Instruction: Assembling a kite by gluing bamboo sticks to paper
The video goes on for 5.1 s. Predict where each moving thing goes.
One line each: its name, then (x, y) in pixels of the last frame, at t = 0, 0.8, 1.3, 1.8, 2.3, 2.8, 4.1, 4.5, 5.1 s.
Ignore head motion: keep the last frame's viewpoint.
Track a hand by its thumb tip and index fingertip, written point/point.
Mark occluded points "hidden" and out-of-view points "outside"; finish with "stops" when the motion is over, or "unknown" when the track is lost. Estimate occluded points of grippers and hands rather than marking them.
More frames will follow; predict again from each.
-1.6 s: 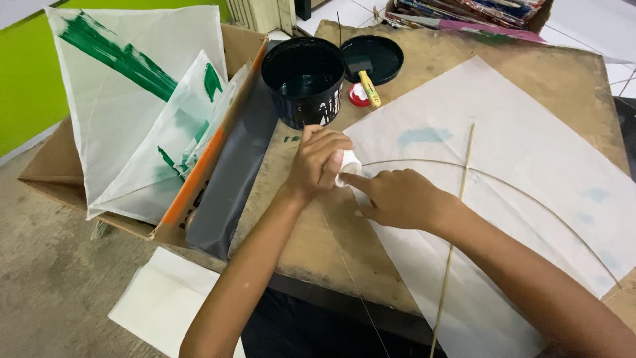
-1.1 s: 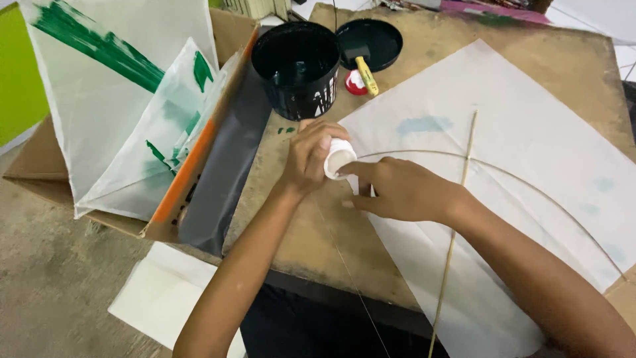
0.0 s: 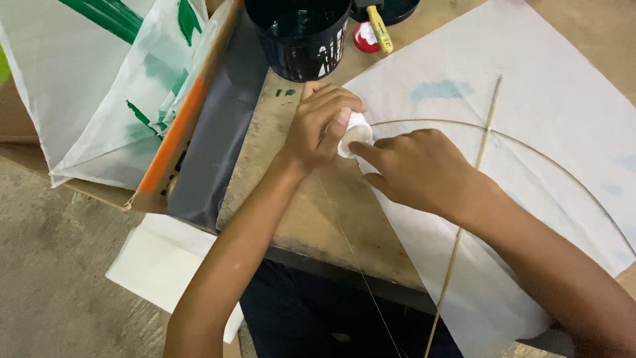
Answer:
small white glue jar with red label: (354, 134) (349, 130) (349, 129) (324, 106) (313, 105) stops
bamboo kite frame with string: (478, 165) (478, 165) (478, 165) (478, 165) (478, 165) (466, 180) (494, 179) (491, 184) (493, 184)
left hand: (344, 110)/(361, 116) (339, 106)/(358, 112) (338, 103)/(357, 110) (304, 76)/(330, 70) (412, 118)/(417, 100) (454, 128)/(463, 116) (492, 118)/(474, 127) (488, 122)/(472, 131) (492, 124)/(475, 132)
right hand: (374, 181)/(367, 154) (366, 172)/(376, 157) (367, 173)/(376, 155) (388, 152)/(373, 113) (485, 168)/(473, 136) (521, 163)/(515, 129) (523, 151)/(536, 100) (526, 159)/(514, 118) (522, 166)/(518, 116)

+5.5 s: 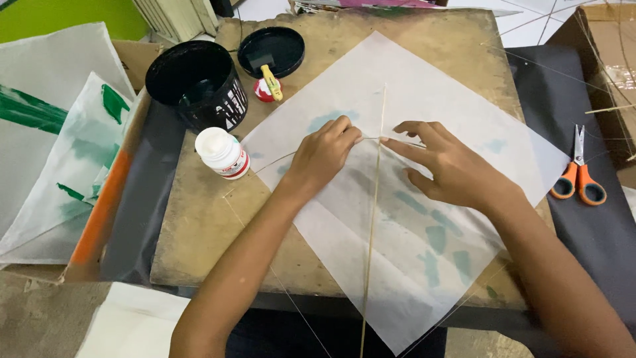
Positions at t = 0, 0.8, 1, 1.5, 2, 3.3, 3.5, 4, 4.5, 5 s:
bamboo kite frame with string: (376, 183) (380, 187) (378, 186) (374, 184) (375, 180) (377, 175) (376, 175) (372, 176) (379, 169) (394, 148)
left hand: (358, 135)/(352, 143) (363, 137)/(358, 144) (360, 137)/(353, 145) (358, 133)/(351, 143) (356, 131)/(351, 141) (354, 127)/(352, 134) (352, 125)/(351, 135) (349, 126)/(348, 135) (356, 119)/(355, 125) (364, 97)/(363, 104)
right hand: (408, 172)/(383, 142) (419, 176)/(384, 181) (422, 162)/(385, 145) (411, 177)/(378, 178) (409, 171)/(382, 154) (401, 193)/(382, 131) (398, 184)/(370, 145) (415, 192)/(376, 181) (409, 166)/(389, 133) (384, 174)/(391, 130)

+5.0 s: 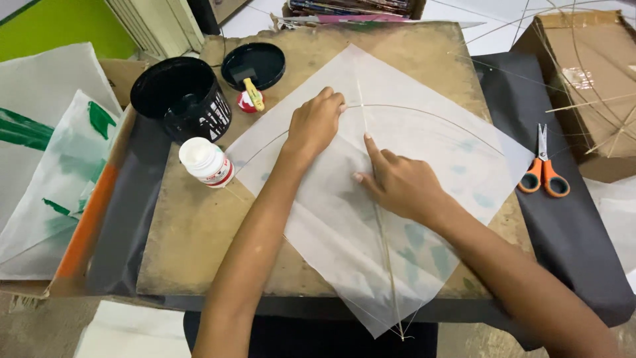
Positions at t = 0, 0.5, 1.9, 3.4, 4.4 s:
right hand: (361, 177)/(366, 136) (372, 175)/(374, 127) (360, 181)/(367, 141) (379, 161)/(362, 130) (392, 205)/(357, 213)

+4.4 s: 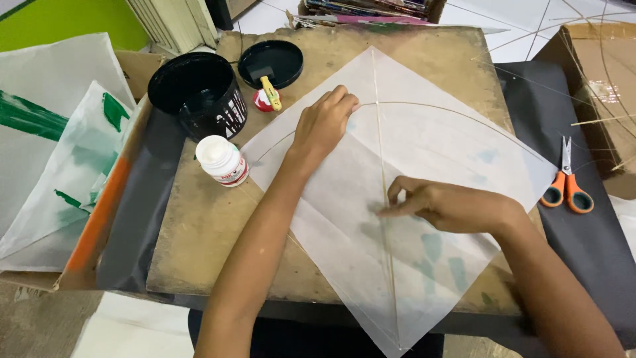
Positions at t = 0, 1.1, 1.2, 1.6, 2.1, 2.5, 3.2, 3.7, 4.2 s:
small white glue jar with red label: (223, 161) (223, 161) (223, 161) (223, 161) (242, 172) (246, 176) (249, 176) (252, 177) (254, 178)
bamboo kite frame with string: (382, 151) (359, 176) stops
left hand: (355, 105)/(354, 109) (272, 108)/(288, 89) (251, 113)/(264, 97) (174, 128)/(186, 114) (217, 142)/(249, 147) (227, 150)/(251, 153) (233, 152)/(248, 156) (244, 159)/(253, 164) (242, 158)/(250, 160)
right hand: (412, 213)/(375, 220) (342, 143)/(326, 120) (316, 147)/(294, 124) (236, 175)/(217, 151) (253, 199)/(246, 185) (260, 209)/(250, 176) (263, 213)/(259, 177) (270, 220)/(272, 192) (275, 223)/(266, 185)

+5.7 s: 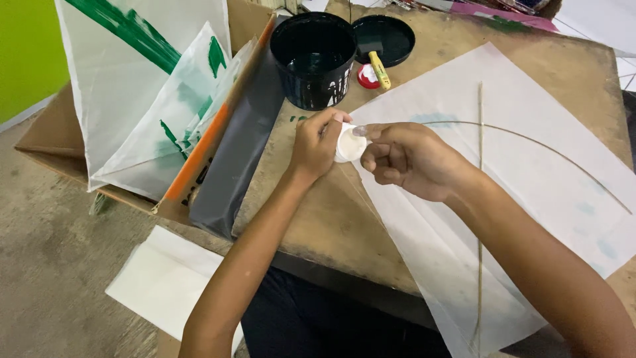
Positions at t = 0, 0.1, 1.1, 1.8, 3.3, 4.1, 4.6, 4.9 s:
left hand: (339, 117)/(351, 125) (339, 117)/(350, 125) (334, 119)/(347, 126) (333, 119)/(346, 126) (327, 117)/(341, 120) stops
right hand: (367, 133)/(367, 143) (372, 136)/(360, 140) (395, 184)/(367, 161) (373, 175)/(366, 153) (387, 157)/(357, 134) (383, 174)/(369, 156) (371, 171)/(364, 150) (366, 164)/(355, 140)

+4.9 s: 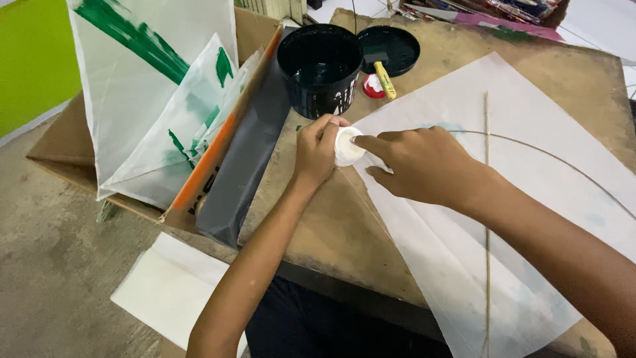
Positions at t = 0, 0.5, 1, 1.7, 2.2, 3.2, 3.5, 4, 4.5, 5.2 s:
small white glue jar with red label: (348, 146) (344, 144) (344, 144) (327, 141) stops
bamboo kite frame with string: (487, 165) (487, 165) (487, 165) (487, 165) (487, 165) outside (635, 204) outside (612, 188) (619, 178)
left hand: (336, 124)/(349, 128) (331, 122)/(347, 125) (332, 120)/(347, 126) (275, 85)/(297, 80) (479, 131)/(479, 124) (486, 173)/(488, 174) (492, 177)/(491, 166) (517, 187)/(495, 206) (498, 215)/(494, 201) (496, 216)/(496, 200)
right hand: (376, 172)/(365, 147) (382, 184)/(364, 160) (382, 181)/(365, 159) (449, 154)/(417, 117) (540, 187)/(538, 144) (514, 218)/(547, 152) (510, 213)/(549, 148) (513, 199)/(566, 137) (531, 181)/(566, 133) (525, 186)/(519, 150)

